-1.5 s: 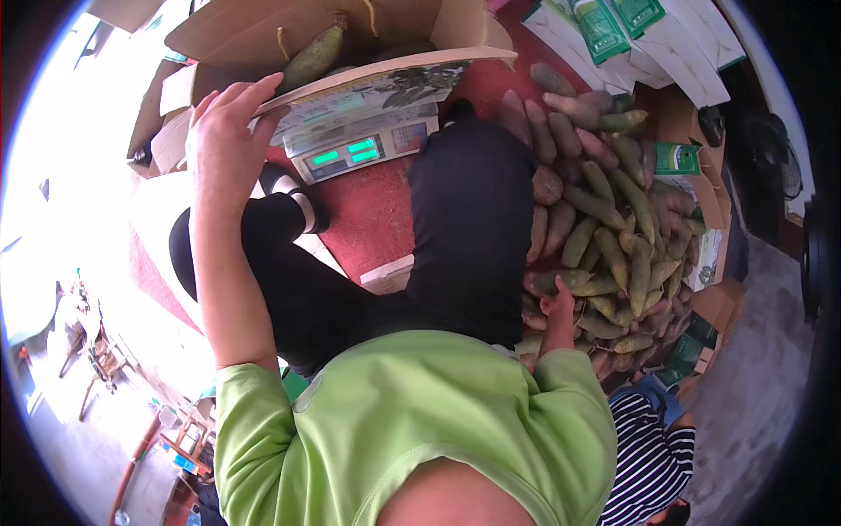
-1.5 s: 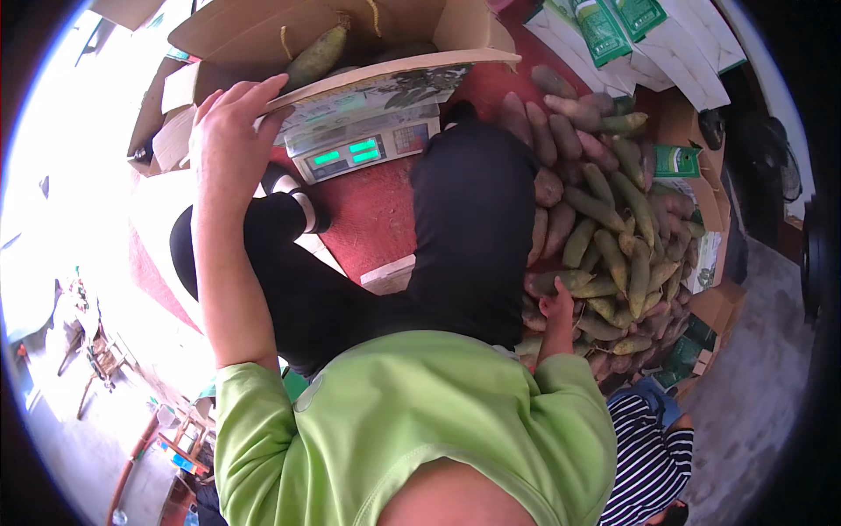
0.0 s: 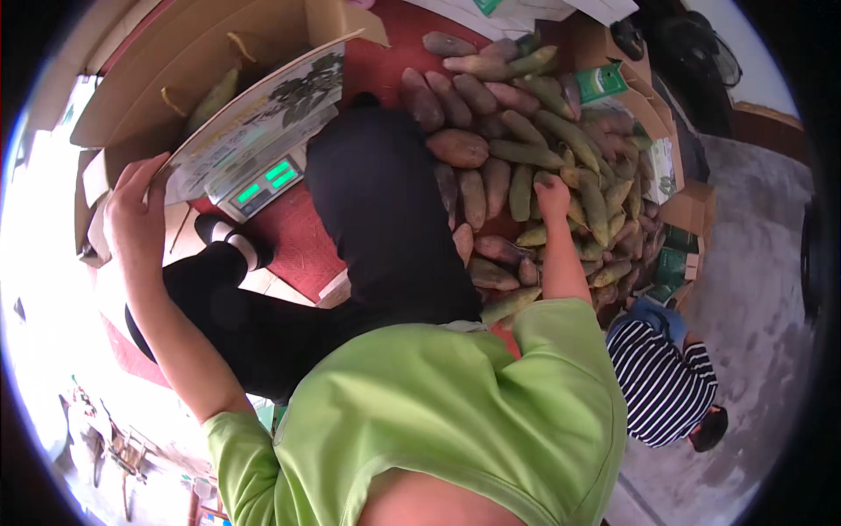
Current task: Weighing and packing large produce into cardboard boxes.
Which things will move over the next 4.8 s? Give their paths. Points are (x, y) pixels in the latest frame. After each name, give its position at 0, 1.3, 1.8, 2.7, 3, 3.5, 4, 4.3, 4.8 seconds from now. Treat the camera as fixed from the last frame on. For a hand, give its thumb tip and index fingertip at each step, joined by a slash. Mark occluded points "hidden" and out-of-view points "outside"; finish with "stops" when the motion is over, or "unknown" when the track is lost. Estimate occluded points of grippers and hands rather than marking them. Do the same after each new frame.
printed cardboard gift box: (230, 105) (228, 106) (203, 120) (194, 128) (204, 124) (231, 112) (226, 97) stops
long green radish: (594, 206) (581, 182) (556, 75) (257, 80) stops
right hand: (537, 181)/(547, 173) (572, 200)/(592, 188) (579, 78)/(597, 56) (273, 31)/outside (495, 58)/(501, 39) (530, 203)/(536, 195) (520, 221)/(525, 217) (532, 212)/(539, 209) (539, 197)/(544, 173)

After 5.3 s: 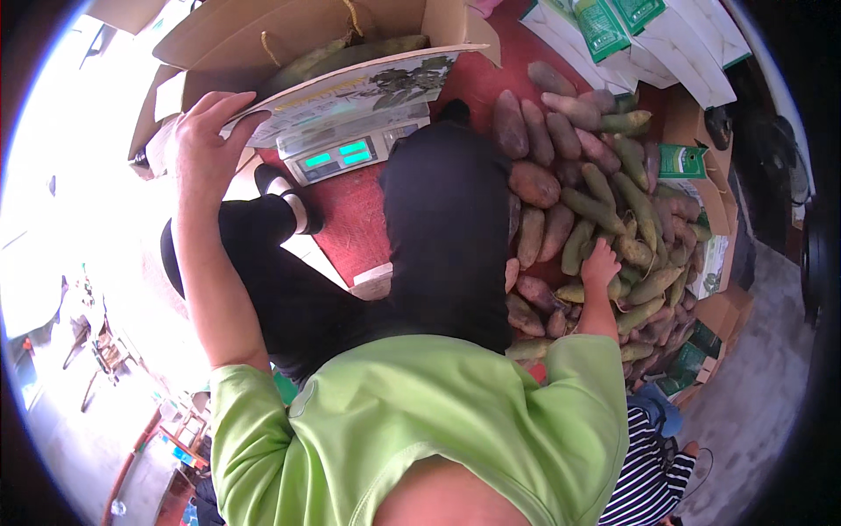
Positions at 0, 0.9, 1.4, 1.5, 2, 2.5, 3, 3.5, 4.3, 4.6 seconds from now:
printed cardboard gift box: (328, 72) (297, 63) (292, 64) (292, 72) (305, 79) (333, 60) (331, 57) (315, 76) (325, 64) (329, 47)
tapered green radish: (610, 274) (677, 87) outside (308, 24) (304, 55) (304, 55) (304, 55) (304, 55) (304, 55) hidden
left hand: (259, 115)/(252, 96) (257, 138)/(252, 128) (257, 140)/(256, 126) (255, 139)/(254, 129) (255, 125)/(251, 99) (231, 118)/(235, 88) (224, 120)/(227, 91) (243, 118)/(239, 91) (233, 118)/(236, 93) (223, 108)/(232, 91)
right hand: (593, 263)/(602, 243) (714, 123)/(749, 123) outside outside (557, 134)/(562, 122) (492, 273)/(496, 267) (500, 277)/(500, 277) (503, 272)/(505, 273) (493, 269)/(501, 268) (503, 246)/(507, 243)

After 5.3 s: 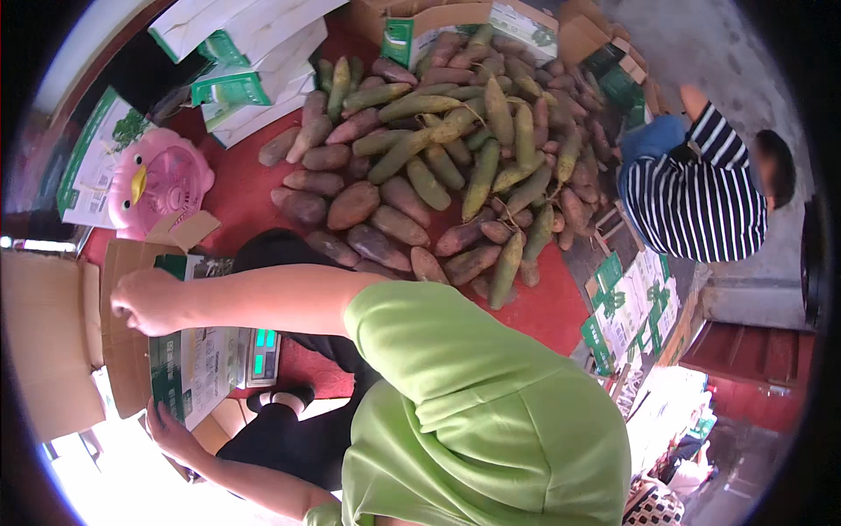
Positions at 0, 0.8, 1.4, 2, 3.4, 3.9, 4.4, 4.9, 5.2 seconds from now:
printed cardboard gift box: (171, 345) (138, 373) (127, 377) (141, 366) outside outside stops
left hand: (158, 407)/(150, 400) (163, 422)/(158, 414) (137, 414)/(125, 405) (124, 362)/(118, 357) outside (294, 457)/(285, 450) (354, 466)/(346, 462) (189, 455)/(181, 448) (191, 359)/(183, 348)
right hand: (133, 324)/(127, 315) (157, 238)/(156, 228) (170, 285)/(160, 278) (171, 303)/(170, 301) (342, 516)/(332, 507) (197, 451)/(194, 447) (204, 177)/(201, 175) (205, 109)/(206, 106) (187, 79)/(189, 81)

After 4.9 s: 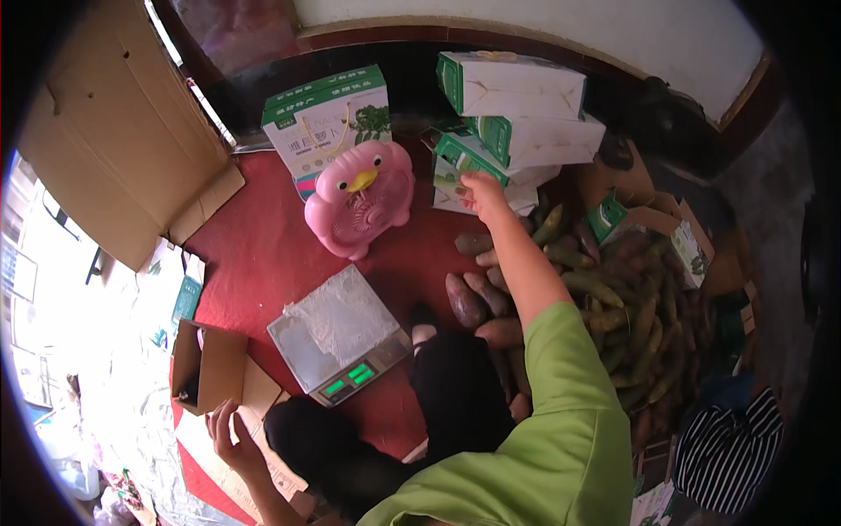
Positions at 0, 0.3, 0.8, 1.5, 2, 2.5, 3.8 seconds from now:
printed cardboard gift box: (513, 85) (513, 85) (513, 85) (527, 88) (526, 91) (490, 65) (261, 321)
left hand: (240, 415)/(239, 405) (329, 364)/(332, 352) (328, 366)/(330, 354) (334, 363)/(337, 351) (336, 364)/(337, 353) (337, 367)/(340, 358) (215, 387)/(201, 382)
right hand: (463, 177)/(463, 173) (455, 133)/(454, 134) (506, 114)/(496, 112) (503, 115)/(484, 75) (513, 109)/(493, 84) (534, 104)/(496, 44) (369, 247)/(272, 177)

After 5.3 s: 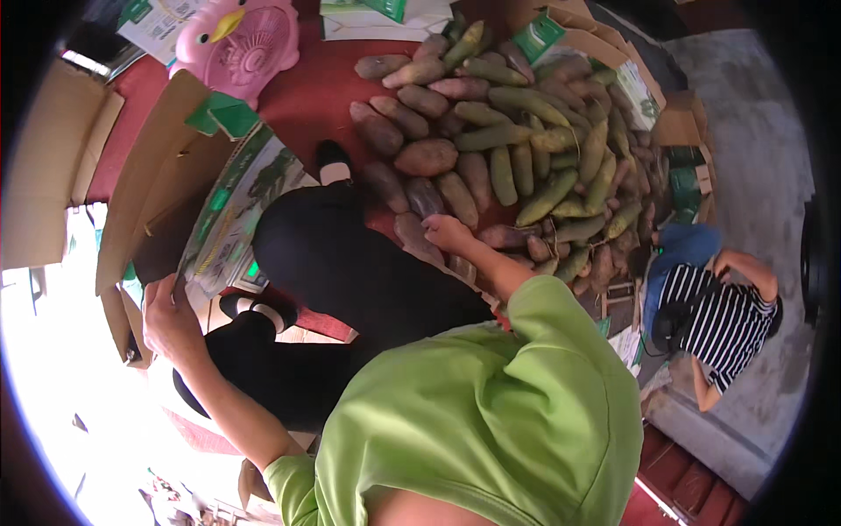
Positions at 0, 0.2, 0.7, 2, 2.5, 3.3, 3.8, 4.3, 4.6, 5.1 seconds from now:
printed cardboard gift box: (204, 197) (202, 197) (199, 199) (181, 215) (170, 210) (192, 190) (203, 183) (188, 191) (185, 198) (174, 207)
green radish: (503, 175) (503, 175) (503, 175) (381, 60) (190, 210) hidden hidden hidden (243, 168) (243, 168)
short yellowish green radish: (556, 139) (556, 139) (556, 139) (556, 139) (556, 139) (556, 139) (556, 139) (558, 143) (551, 124) (444, 23)
left hand: (176, 284)/(172, 277) (178, 278)/(172, 273) (178, 286)/(177, 274) (177, 268)/(180, 261) (176, 270)/(176, 263) (174, 269)/(171, 264) (174, 266)/(171, 262) (177, 277)/(174, 268) (180, 278)/(179, 269) (189, 283)/(190, 274)
right hand: (428, 236)/(426, 223) (463, 235)/(463, 224) (505, 196)/(523, 194) (432, 102)/(422, 72) (195, 203)/(185, 182) (428, 116)/(427, 110) (546, 157)/(551, 139) (550, 148)/(550, 139) (547, 134)/(560, 113) (517, 20)/outside

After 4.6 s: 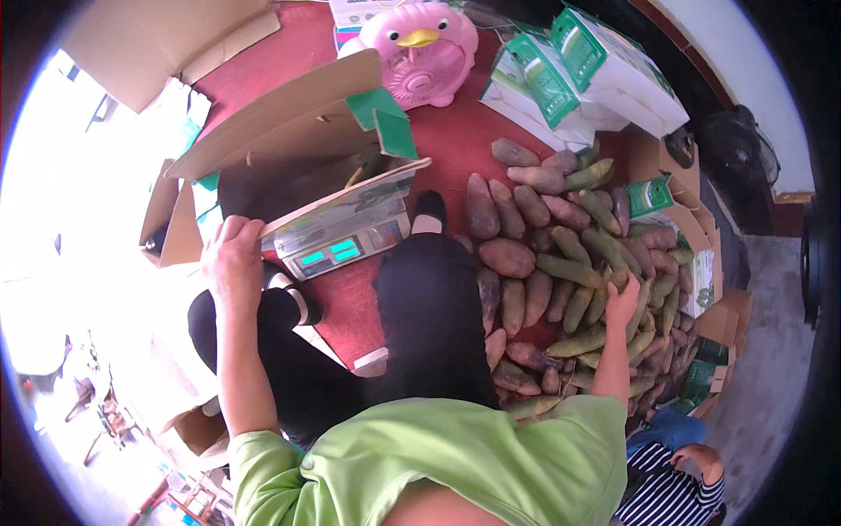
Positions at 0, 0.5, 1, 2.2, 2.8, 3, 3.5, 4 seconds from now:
printed cardboard gift box: (302, 171) (289, 172) (267, 182) (310, 169) (317, 166) (310, 161) (302, 165) (290, 169)
short yellowish green radish: (620, 280) (603, 172) (285, 149) hidden hidden hidden hidden hidden
long green radish with root tail: (570, 271) (570, 271) (570, 271) (570, 271) (570, 271) (570, 271) (573, 261) (553, 125)
left hand: (256, 236)/(260, 227) (262, 246)/(267, 239) (266, 245)/(270, 240) (252, 226)/(253, 218) (248, 229)/(248, 221) (247, 233)/(250, 223) (254, 244)/(259, 231) (259, 243)/(265, 232)
right hand: (613, 285)/(632, 273) (651, 199)/(658, 171) (298, 152)/(290, 120) (522, 290)/(526, 286) (581, 271)/(574, 277) (588, 269)/(582, 276) (575, 257)/(587, 257) (583, 144)/(597, 111)

